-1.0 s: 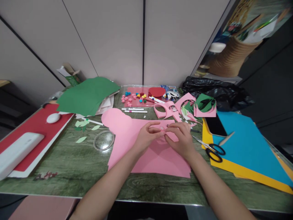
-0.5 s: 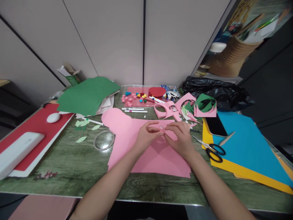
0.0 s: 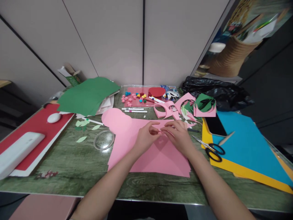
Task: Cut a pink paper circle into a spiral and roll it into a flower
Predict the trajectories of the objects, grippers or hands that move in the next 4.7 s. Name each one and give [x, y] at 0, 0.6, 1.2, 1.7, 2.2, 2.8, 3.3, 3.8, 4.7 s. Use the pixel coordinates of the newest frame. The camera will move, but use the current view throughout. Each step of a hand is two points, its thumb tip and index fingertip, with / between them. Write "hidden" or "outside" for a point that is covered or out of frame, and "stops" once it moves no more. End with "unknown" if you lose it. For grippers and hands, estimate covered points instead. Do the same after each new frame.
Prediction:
right hand: [164, 131]/[161, 130] [163, 132]/[161, 131] [165, 130]/[164, 130] [193, 116]/[191, 117] [191, 118]/[192, 118] [167, 134]/[168, 131] [167, 133]/[167, 134] [165, 133]/[166, 133] [164, 134]/[165, 130]

